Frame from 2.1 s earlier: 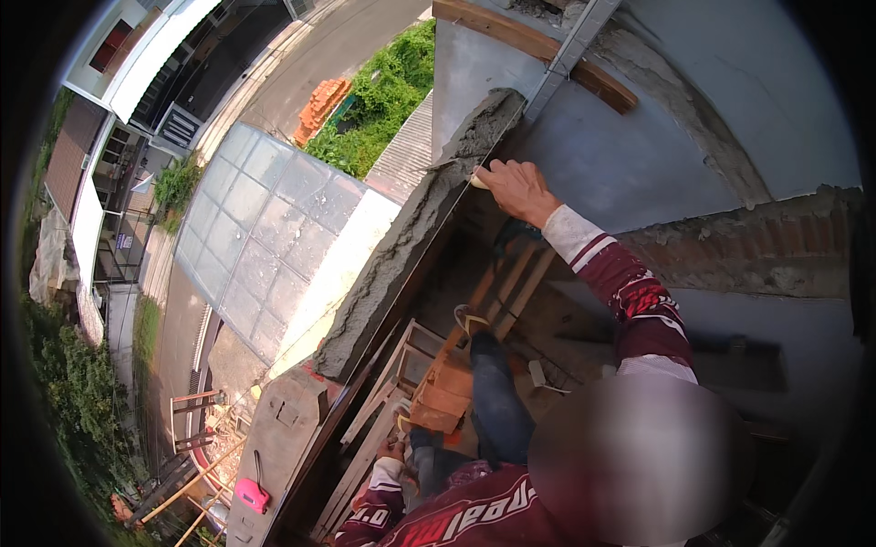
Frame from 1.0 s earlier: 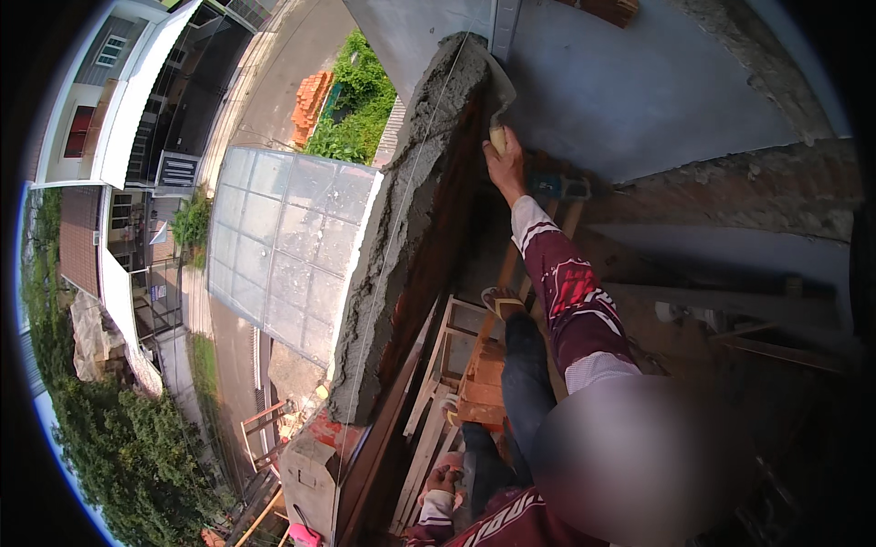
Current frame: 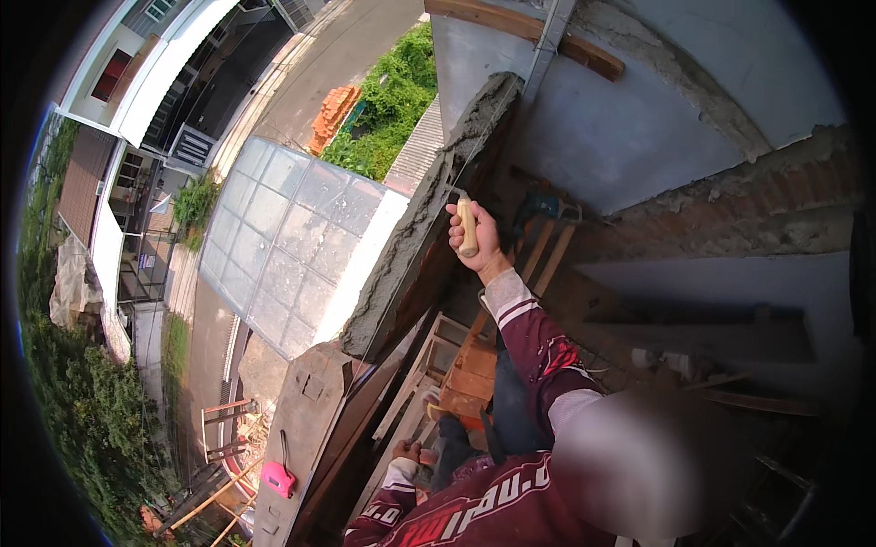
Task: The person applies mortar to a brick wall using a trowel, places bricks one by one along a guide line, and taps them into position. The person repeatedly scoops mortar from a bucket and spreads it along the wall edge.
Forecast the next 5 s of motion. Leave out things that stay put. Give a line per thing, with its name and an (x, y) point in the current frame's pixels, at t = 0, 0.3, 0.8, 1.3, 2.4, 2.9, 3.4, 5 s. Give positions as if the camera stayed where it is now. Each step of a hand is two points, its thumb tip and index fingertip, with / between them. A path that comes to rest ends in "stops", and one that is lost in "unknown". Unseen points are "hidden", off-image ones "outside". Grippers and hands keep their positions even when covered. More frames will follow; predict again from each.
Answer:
trowel with wooden handle: (461, 200) (485, 177) (508, 115) (520, 94) (452, 128) (414, 233) (460, 247) (276, 509)
left hand: (419, 442)/(414, 439) (419, 440)/(415, 441) (424, 438)/(419, 437) (435, 442)/(431, 442) (427, 454)/(423, 453) (432, 443)/(428, 442) (428, 462)/(420, 461) (469, 476)/(474, 478)
right hand: (477, 202)/(453, 207) (494, 193)/(500, 186) (518, 127)/(527, 124) (517, 89)/(521, 102) (476, 143)/(477, 139) (451, 250)/(446, 240) (460, 249)/(458, 259) (289, 506)/(278, 499)

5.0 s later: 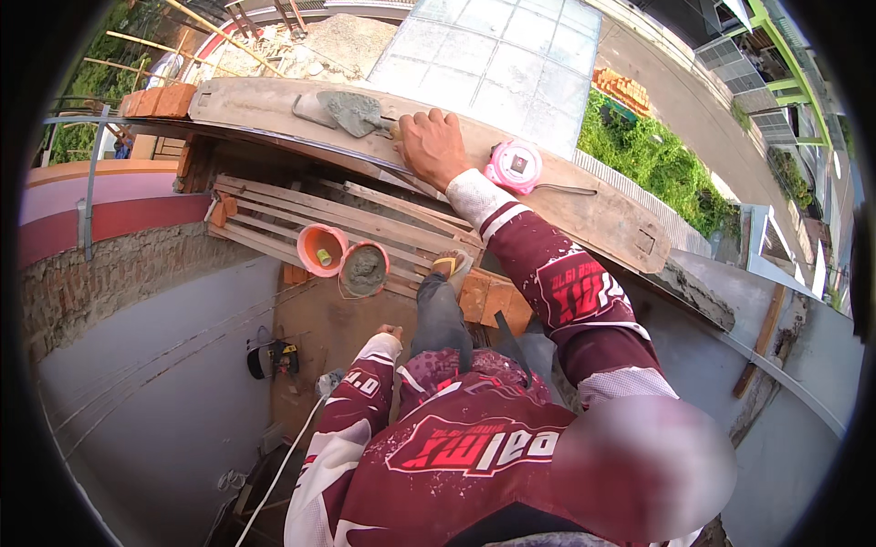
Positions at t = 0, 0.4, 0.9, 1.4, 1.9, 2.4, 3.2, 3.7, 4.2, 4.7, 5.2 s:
orange clay brick: hidden hidden hidden hidden (512, 306) (514, 302) (635, 297) (640, 252) (637, 247) stops
left hand: (401, 328)/(396, 333) (418, 314)/(412, 315) (420, 305)/(409, 296) (431, 291)/(424, 284) (433, 282)/(428, 274) (478, 294)/(470, 275) (612, 294)/(610, 279) (478, 313)/(458, 289) (444, 304)/(428, 292) (451, 302)/(437, 292) (452, 301)/(440, 293)
right hand: (399, 148)/(409, 130) (467, 291)/(465, 274) (525, 327)/(530, 327) (512, 329)/(498, 326) (517, 327)/(501, 324) (527, 316)/(508, 318) (627, 310)/(618, 302) (630, 259)/(622, 256) (625, 252)/(616, 251) (622, 248)/(614, 252) (616, 248)/(610, 251)

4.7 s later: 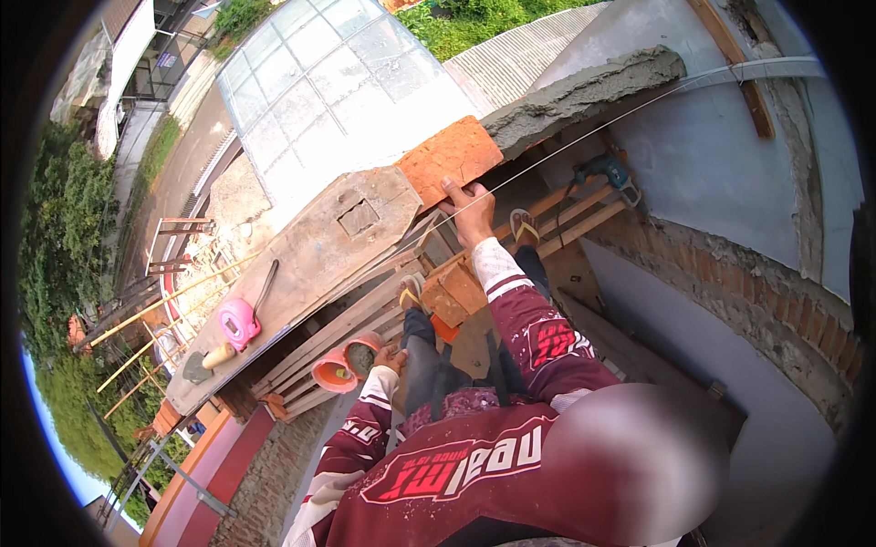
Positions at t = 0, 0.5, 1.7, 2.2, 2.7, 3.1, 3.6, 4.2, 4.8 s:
orange clay brick: hidden hidden hidden (462, 287) (461, 286) (488, 266) (595, 142) (531, 118) (536, 109)
left hand: (405, 350)/(397, 347) (402, 352)/(395, 349) (387, 362)/(376, 358) (358, 373)/(346, 371) (372, 361)/(361, 359) (405, 345)/(396, 343) (434, 332)/(425, 325) (423, 339)/(413, 336) (417, 342)/(405, 337)
right hand: (445, 179)/(450, 185) (445, 182)/(455, 183) (486, 230)/(490, 232) (452, 274)/(452, 263) (456, 285)/(454, 275) (489, 276)/(500, 260) (638, 155)/(627, 144) (573, 105)/(566, 106) (582, 98)/(578, 102)

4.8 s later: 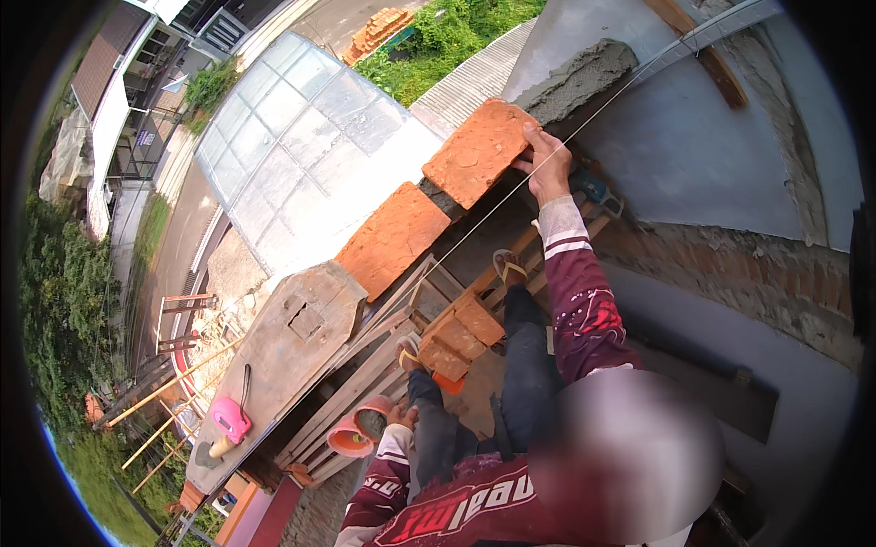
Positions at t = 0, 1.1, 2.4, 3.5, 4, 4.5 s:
orange clay brick: (443, 358) (443, 358) (444, 356) (596, 137) (567, 90) (573, 88)
left hand: (416, 406)/(405, 402) (416, 401)/(409, 398) (357, 420)/(349, 413) (544, 198)/(520, 198) (399, 406)/(379, 399) (419, 385)/(408, 381)
right hand: (528, 126)/(526, 130) (501, 157)/(507, 163) (443, 340)/(428, 337) (597, 168)/(584, 167) (554, 110)/(549, 119) (551, 106)/(550, 121)

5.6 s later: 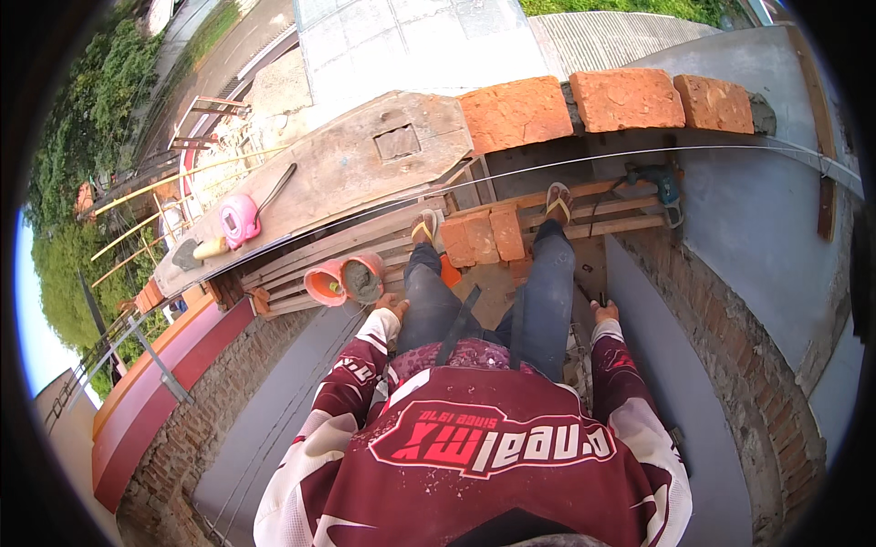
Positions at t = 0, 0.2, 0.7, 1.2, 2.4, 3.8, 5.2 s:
left hand: (405, 302)/(394, 294) (408, 299)/(399, 297) (398, 299)/(409, 305) (422, 285)/(436, 289) (323, 308)/(330, 310) (353, 319)/(360, 318) (337, 345)/(342, 346)
right hand: (590, 301)/(610, 299) (573, 279)/(577, 291) (507, 252)/(499, 236) (426, 249)/(430, 232) (299, 181)/(311, 154) (376, 172)/(336, 114) (408, 165)/(356, 98)

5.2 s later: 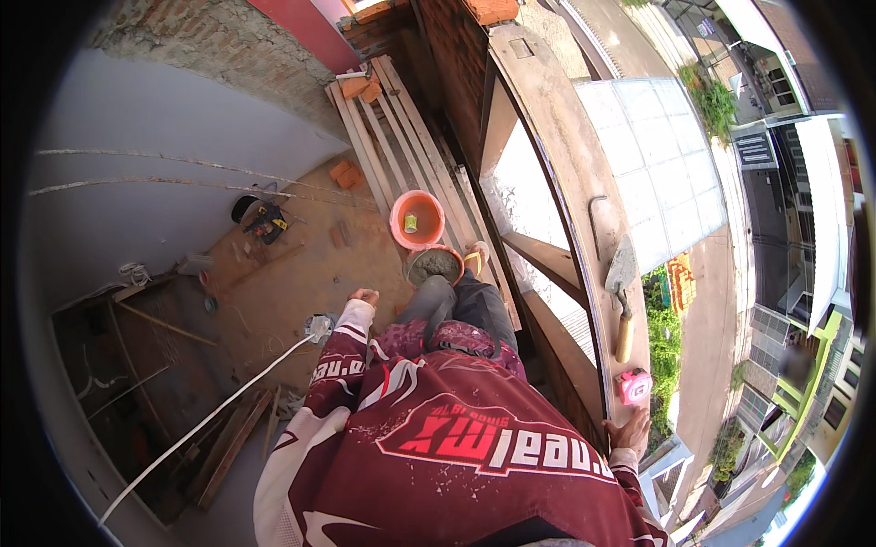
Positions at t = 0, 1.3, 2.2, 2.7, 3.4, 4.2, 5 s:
hammer with white handle: (353, 74) (353, 74) (353, 74) (357, 80) (371, 108) (516, 103) (458, 390)
left hand: (377, 293)/(373, 294) (364, 207)/(355, 208) (369, 88)/(365, 85) (358, 83)/(361, 80) (376, 121)/(369, 123) (499, 118)/(516, 117) (633, 416)/(650, 411)
right hand: (607, 426)/(646, 406) (646, 371)/(668, 373) (562, 99)/(591, 114) (567, 121)/(599, 141) (570, 111)/(606, 124) (534, 118)/(557, 110) (437, 369)/(433, 370)

